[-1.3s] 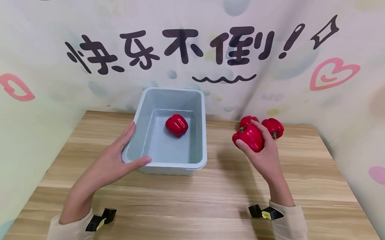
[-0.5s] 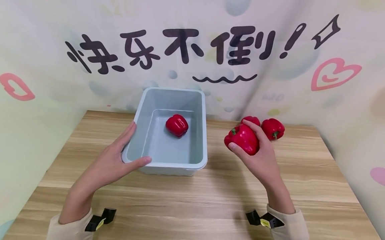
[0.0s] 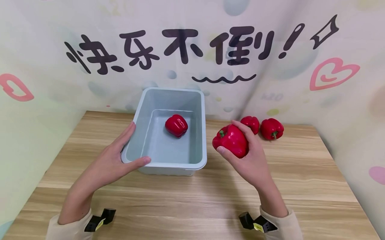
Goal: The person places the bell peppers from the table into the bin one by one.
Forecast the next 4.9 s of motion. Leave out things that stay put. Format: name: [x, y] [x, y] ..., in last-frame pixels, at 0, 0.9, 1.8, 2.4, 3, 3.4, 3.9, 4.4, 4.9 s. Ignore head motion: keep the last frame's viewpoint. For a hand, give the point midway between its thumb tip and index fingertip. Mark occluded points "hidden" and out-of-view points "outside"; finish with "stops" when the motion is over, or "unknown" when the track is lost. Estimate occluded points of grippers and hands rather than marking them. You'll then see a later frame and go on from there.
red bell pepper: [231, 141] [220, 147] [207, 152] [205, 152] [203, 152] [201, 152] [197, 152] stops
right hand: [225, 136] [211, 143] [197, 152] [192, 152] [191, 151] [190, 151] [189, 155] stops

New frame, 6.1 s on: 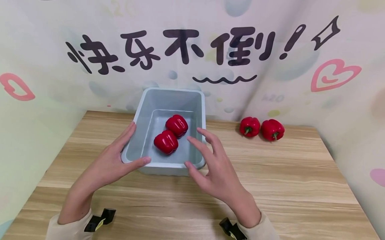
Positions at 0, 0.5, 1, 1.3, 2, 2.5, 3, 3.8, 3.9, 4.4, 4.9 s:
right hand: [187, 151] [193, 143] [197, 137] [206, 135] [220, 130] [233, 127] [246, 131] [253, 133] [252, 132] [251, 127] [249, 123]

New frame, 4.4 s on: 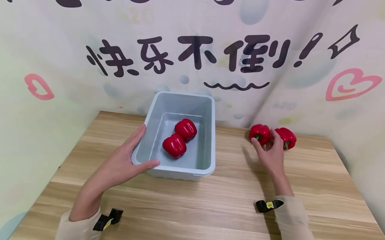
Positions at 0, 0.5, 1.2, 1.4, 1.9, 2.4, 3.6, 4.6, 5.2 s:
red bell pepper: [260, 134] [260, 133] [259, 131] [260, 132] [260, 132] [262, 133] [263, 140] [257, 144] [252, 145]
right hand: [262, 135] [259, 130] [256, 127] [257, 127] [258, 128] [260, 129] [260, 134] [252, 138] [247, 139]

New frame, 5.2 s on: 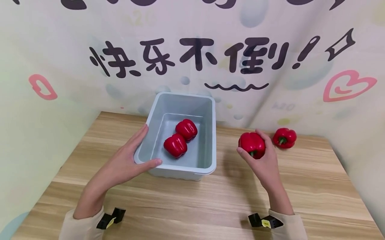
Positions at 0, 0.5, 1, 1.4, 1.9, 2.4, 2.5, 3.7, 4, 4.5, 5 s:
red bell pepper: [252, 145] [252, 145] [245, 146] [244, 147] [239, 147] [230, 152] [230, 152] [212, 158] [211, 158] [209, 155] [208, 155]
right hand: [247, 139] [246, 138] [239, 140] [237, 142] [233, 144] [222, 149] [221, 151] [204, 159] stops

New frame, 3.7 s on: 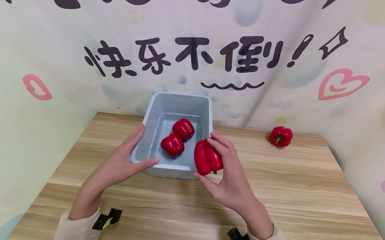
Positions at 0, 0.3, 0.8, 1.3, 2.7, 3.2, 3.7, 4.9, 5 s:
red bell pepper: [208, 157] [207, 156] [205, 154] [205, 153] [184, 157] stops
right hand: [200, 158] [199, 158] [198, 158] [198, 157] [200, 153] [201, 152] [207, 151] [245, 149] [249, 149]

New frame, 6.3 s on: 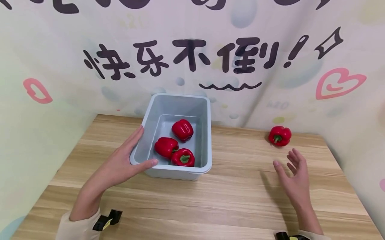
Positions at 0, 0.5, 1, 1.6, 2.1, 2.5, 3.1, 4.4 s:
right hand: [283, 155] [285, 152] [282, 147] [284, 144] [282, 137] [282, 134] [279, 129] [279, 128]

